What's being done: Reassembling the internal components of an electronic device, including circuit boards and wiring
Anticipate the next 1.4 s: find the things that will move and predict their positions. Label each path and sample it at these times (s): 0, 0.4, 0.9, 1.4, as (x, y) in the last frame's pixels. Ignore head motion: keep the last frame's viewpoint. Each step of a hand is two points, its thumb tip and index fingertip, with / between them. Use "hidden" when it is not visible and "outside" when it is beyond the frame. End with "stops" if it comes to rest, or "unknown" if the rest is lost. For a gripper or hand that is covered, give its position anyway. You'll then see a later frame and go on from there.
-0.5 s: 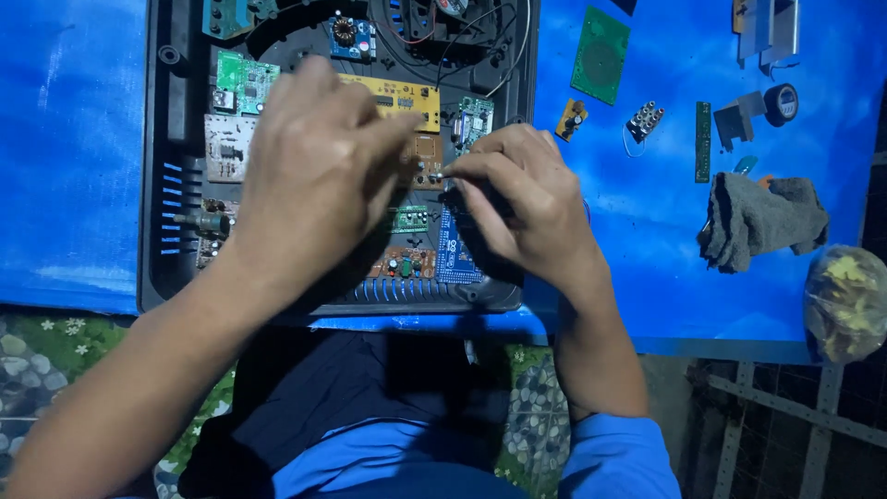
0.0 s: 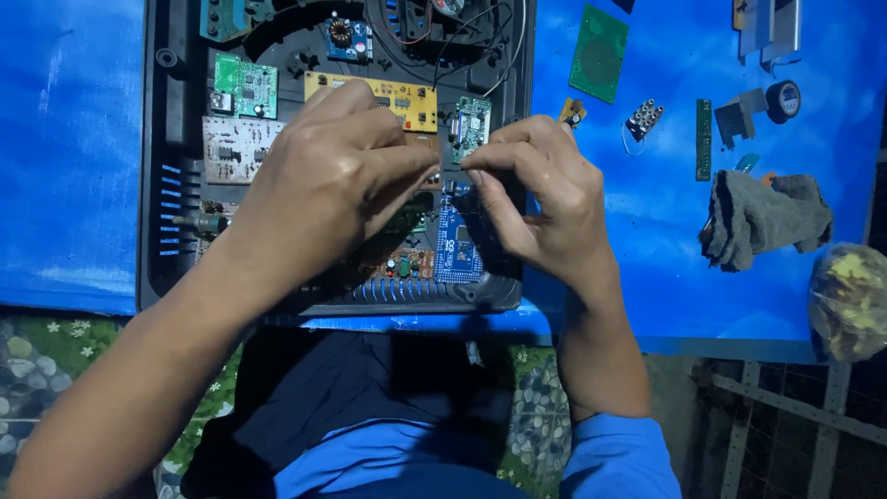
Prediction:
small black screw: (455, 166) (453, 166) (476, 154) (453, 167)
left hand: (421, 167)/(430, 148) (433, 168)/(439, 145) (410, 132)/(402, 123) (389, 153)/(382, 148)
right hand: (476, 175)/(473, 160) (473, 174)/(472, 159) (487, 161)/(486, 149) (463, 167)/(462, 155)

